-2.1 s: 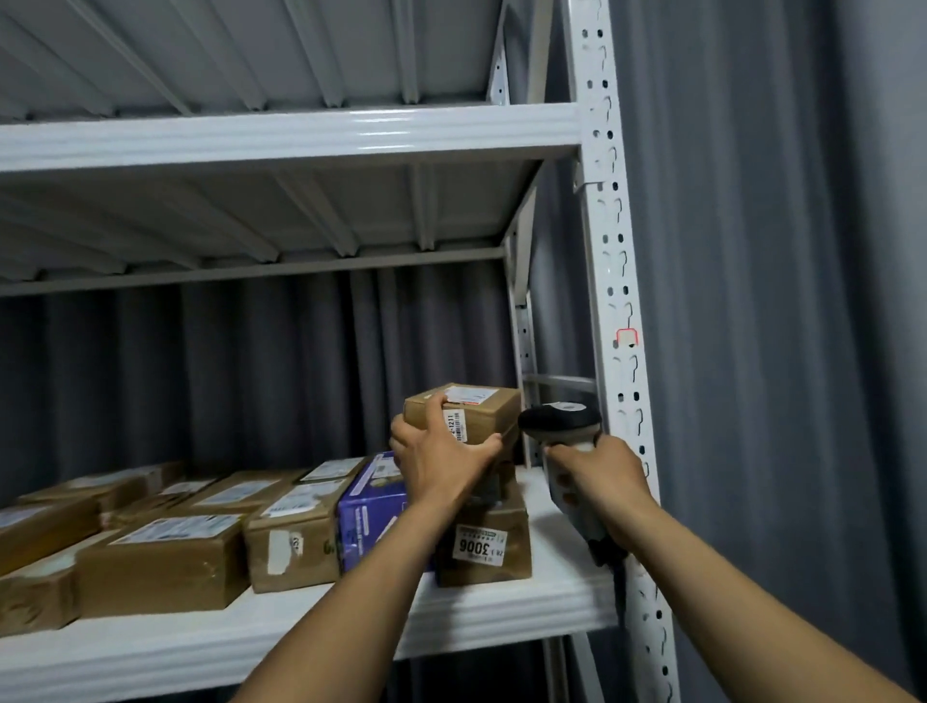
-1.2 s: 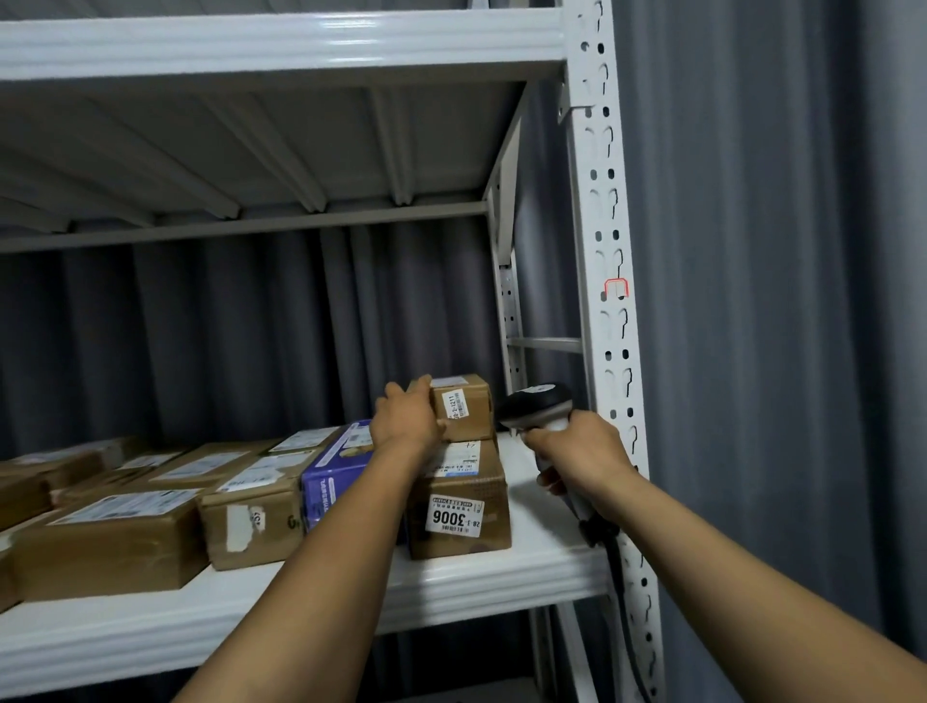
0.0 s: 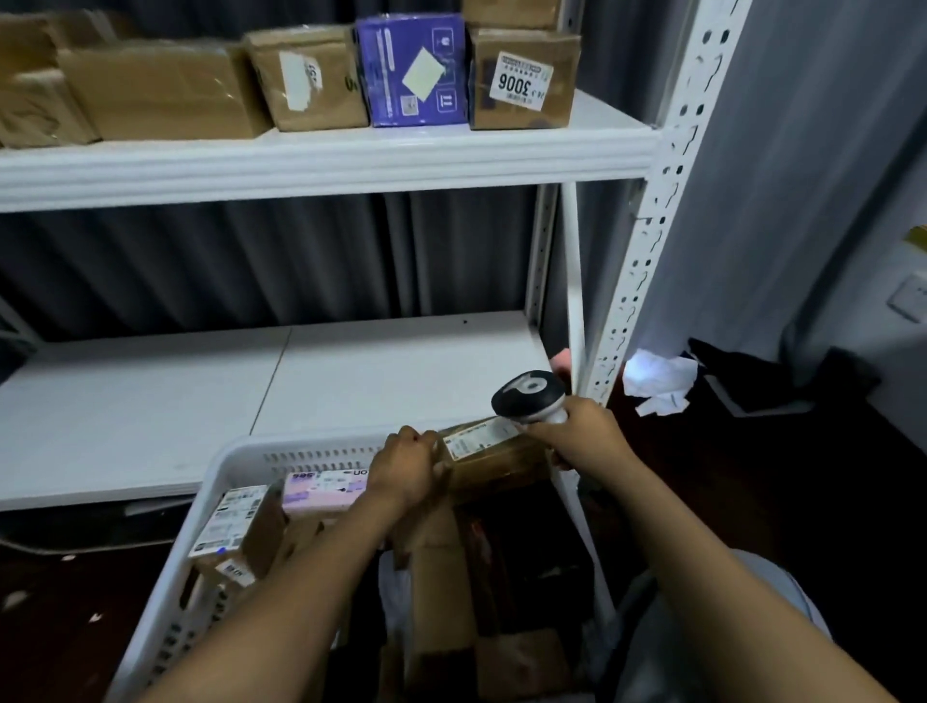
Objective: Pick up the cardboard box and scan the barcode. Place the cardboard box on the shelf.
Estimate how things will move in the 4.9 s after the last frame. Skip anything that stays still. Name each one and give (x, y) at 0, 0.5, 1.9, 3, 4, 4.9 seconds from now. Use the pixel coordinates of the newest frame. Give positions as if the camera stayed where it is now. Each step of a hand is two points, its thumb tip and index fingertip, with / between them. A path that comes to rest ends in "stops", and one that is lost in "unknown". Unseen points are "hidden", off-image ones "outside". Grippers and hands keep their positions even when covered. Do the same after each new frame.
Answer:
handheld barcode scanner: (530, 399) (553, 410) (510, 440) (514, 402) outside outside
wide taped cardboard box with white label: (490, 451) (498, 444) (404, 471) (379, 461) (578, 36) outside
left hand: (443, 460)/(435, 433) (473, 492)/(457, 455) (396, 526)/(316, 450) (373, 513)/(280, 444) (537, 145)/outside outside
right hand: (521, 424)/(537, 421) (542, 429)/(547, 433) (503, 472)/(512, 477) (501, 438)/(504, 440) outside/(701, 8) outside

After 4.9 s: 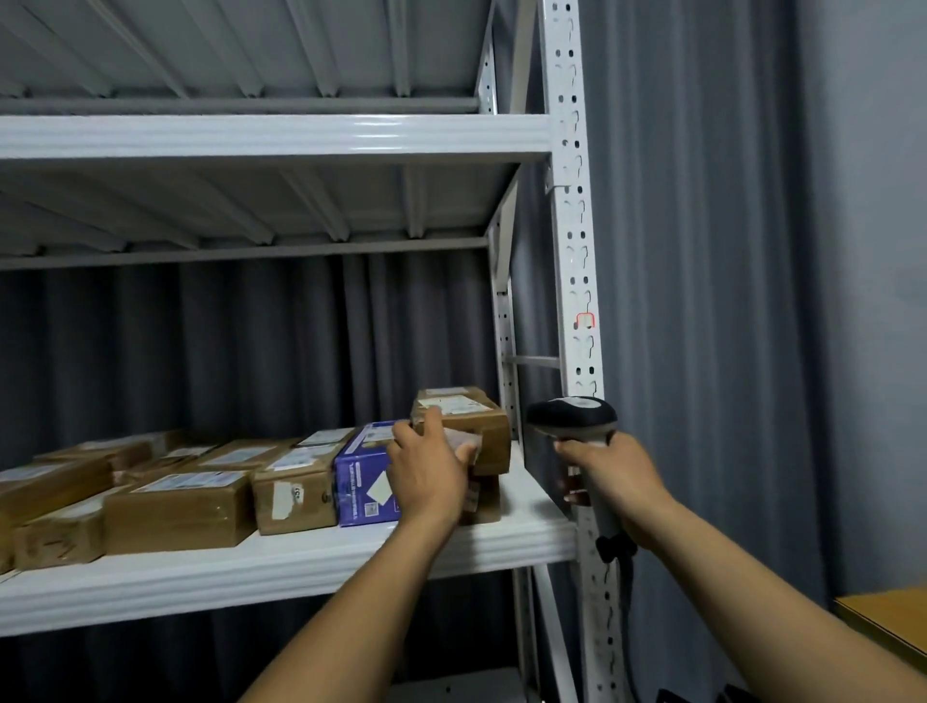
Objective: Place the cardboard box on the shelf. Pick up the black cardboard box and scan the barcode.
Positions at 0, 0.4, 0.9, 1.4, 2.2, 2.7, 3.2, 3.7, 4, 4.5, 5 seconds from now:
handheld barcode scanner: (572, 420) (543, 426) (521, 502) outside outside outside outside outside outside outside outside
wide taped cardboard box with white label: (469, 431) (462, 427) (447, 434) stops
left hand: (468, 435)/(431, 407) (456, 431)/(430, 406) (421, 512)/(399, 472) outside outside outside outside outside outside outside outside
right hand: (554, 444)/(558, 445) (533, 449)/(542, 459) (512, 536)/(517, 544) outside outside outside outside outside outside outside outside

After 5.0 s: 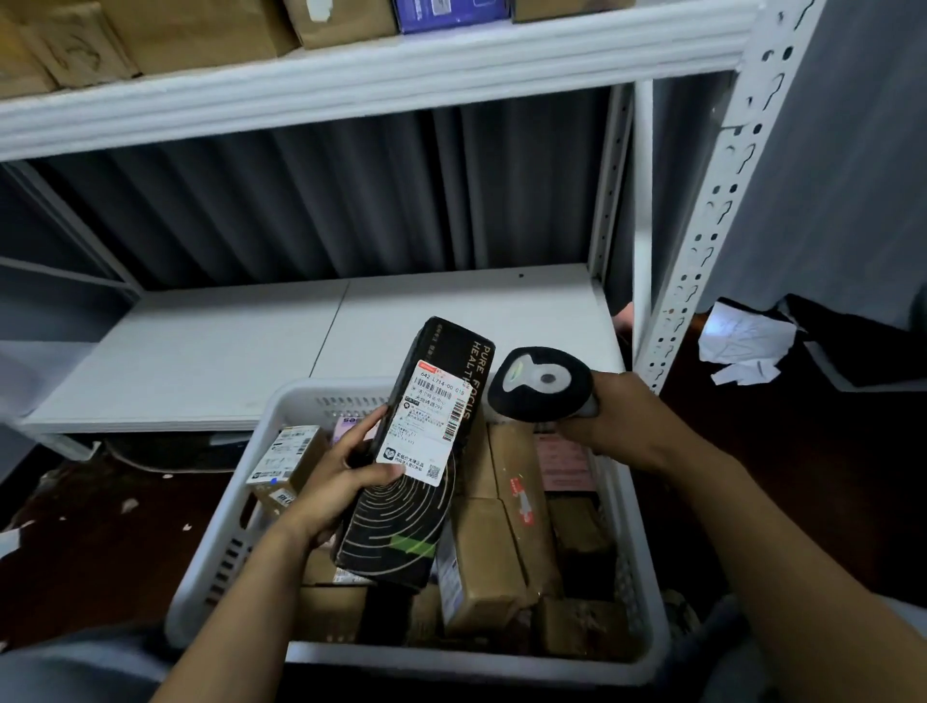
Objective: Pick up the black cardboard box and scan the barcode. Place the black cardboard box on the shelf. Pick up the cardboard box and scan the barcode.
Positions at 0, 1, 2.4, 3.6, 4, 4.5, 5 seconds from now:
handheld barcode scanner: (540, 386) outside outside outside (510, 42) (523, 338) (516, 360)
long black cardboard box: (417, 451) (324, 121) outside outside outside stops
cardboard box with 3004 sticker: (477, 464) (477, 464) (477, 464) (477, 464) (477, 464) (477, 464) (461, 438)
left hand: (405, 472)/(395, 405) (211, 21)/(297, 50) outside outside (420, 136)/(408, 69) (451, 410)/(447, 375) (483, 458)/(454, 419)
right hand: (555, 421)/(555, 404) outside outside outside (514, 105)/(523, 107) (529, 369)/(540, 367) (517, 383)/(530, 386)

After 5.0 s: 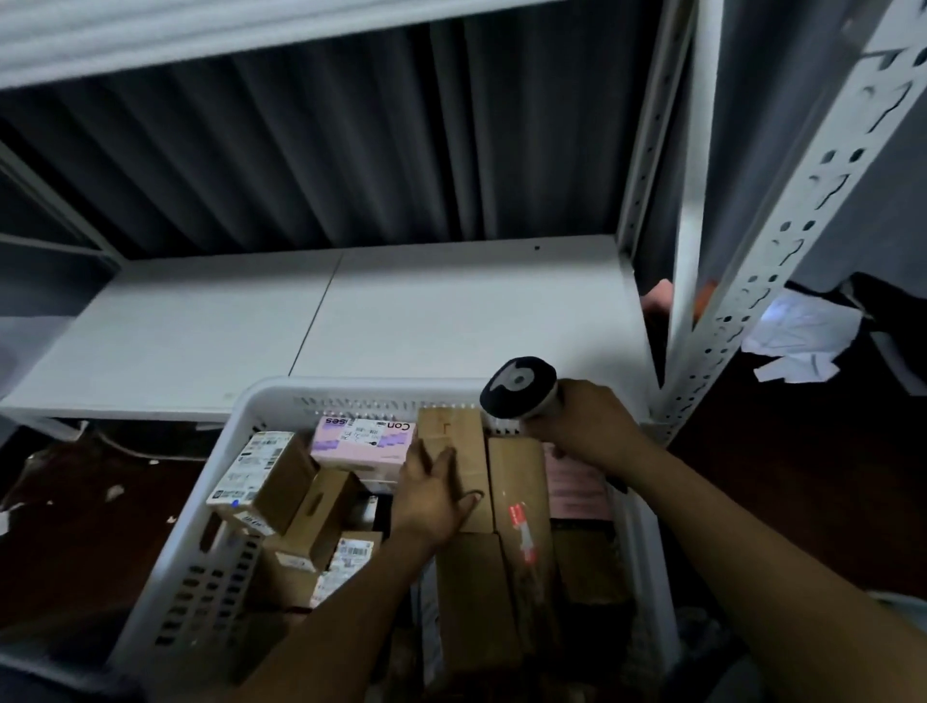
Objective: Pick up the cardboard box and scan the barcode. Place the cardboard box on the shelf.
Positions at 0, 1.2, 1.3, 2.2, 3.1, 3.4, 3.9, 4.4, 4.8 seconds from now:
handheld barcode scanner: (520, 388) (521, 365) (513, 373) (508, 413) (428, 300) outside hidden hidden hidden
cardboard box with 3004 sticker: (455, 465) (452, 422) (445, 424) (395, 437) (312, 318) outside hidden outside outside
left hand: (480, 491)/(448, 439) (447, 479)/(397, 404) (437, 484)/(390, 401) (372, 479)/(351, 409) (269, 361)/(265, 304) (24, 243)/outside unknown
right hand: (520, 421)/(538, 422) (504, 405)/(503, 381) (500, 412)/(498, 389) (531, 444)/(539, 434) (356, 384)/(391, 337) (150, 127)/(113, 70) unknown

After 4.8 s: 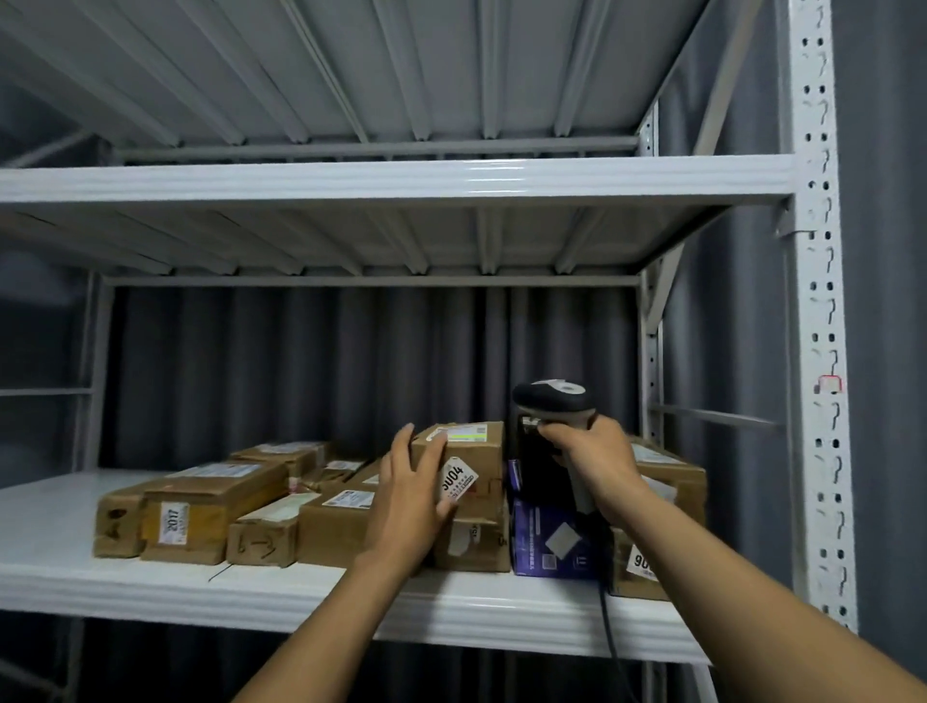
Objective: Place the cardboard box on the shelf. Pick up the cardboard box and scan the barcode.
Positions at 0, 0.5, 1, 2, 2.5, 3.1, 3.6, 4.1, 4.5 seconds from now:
handheld barcode scanner: (553, 401) (563, 407) (561, 405) (559, 501) outside outside outside outside outside
cardboard box with 3004 sticker: (463, 468) (474, 446) (475, 450) (478, 437) stops
left hand: (453, 492)/(441, 426) (459, 496)/(453, 407) (473, 470)/(465, 416) (460, 558)/(457, 498) outside outside outside outside outside
right hand: (530, 422)/(539, 428) (552, 428)/(559, 432) (555, 423)/(563, 426) (559, 542)/(560, 547) outside outside outside outside outside

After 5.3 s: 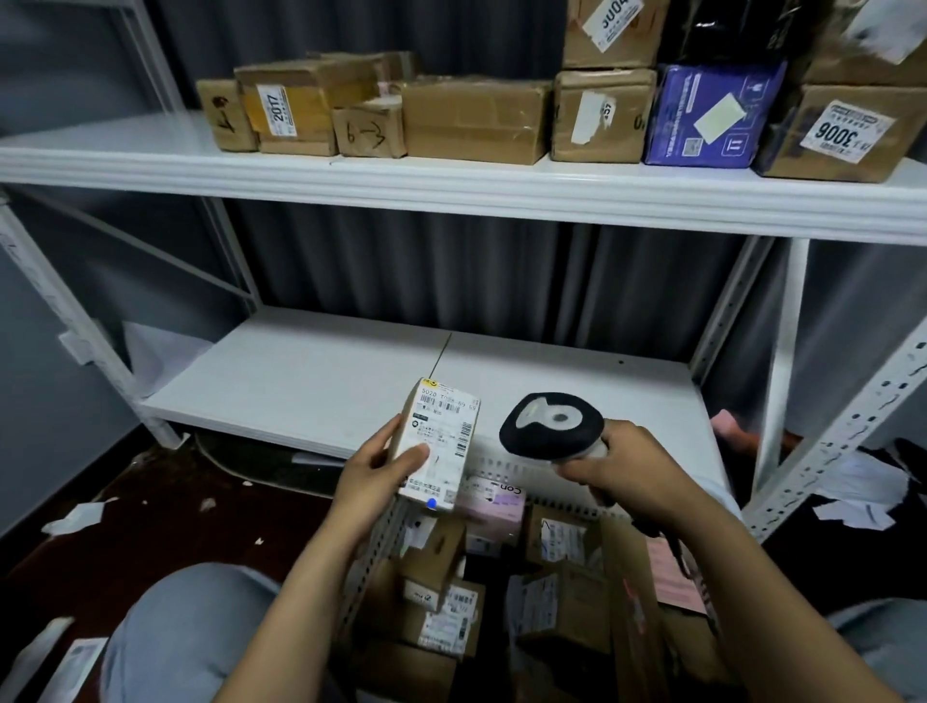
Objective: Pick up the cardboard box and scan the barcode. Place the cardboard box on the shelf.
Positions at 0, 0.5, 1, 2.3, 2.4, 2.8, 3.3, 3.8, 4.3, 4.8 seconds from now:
handheld barcode scanner: (552, 426) (576, 428) (585, 420) outside outside outside outside outside (708, 100) (557, 369)
small cardboard box with blue dot: (436, 442) (435, 439) (440, 437) (613, 59) (617, 35) (620, 6) (636, 28) (633, 31) stops
left hand: (424, 451)/(406, 412) (424, 440)/(416, 401) (429, 441)/(421, 401) (699, 111)/outside (690, 84)/outside (674, 9)/outside (650, 12)/outside (650, 11)/outside (564, 185)/(555, 130) (459, 423)/(452, 392)
right hand: (557, 467)/(568, 460) (588, 464)/(594, 455) (594, 456)/(603, 447) (708, 31)/(702, 35) outside/(698, 14) outside outside outside (687, 142)/(690, 147) (555, 401)/(560, 402)

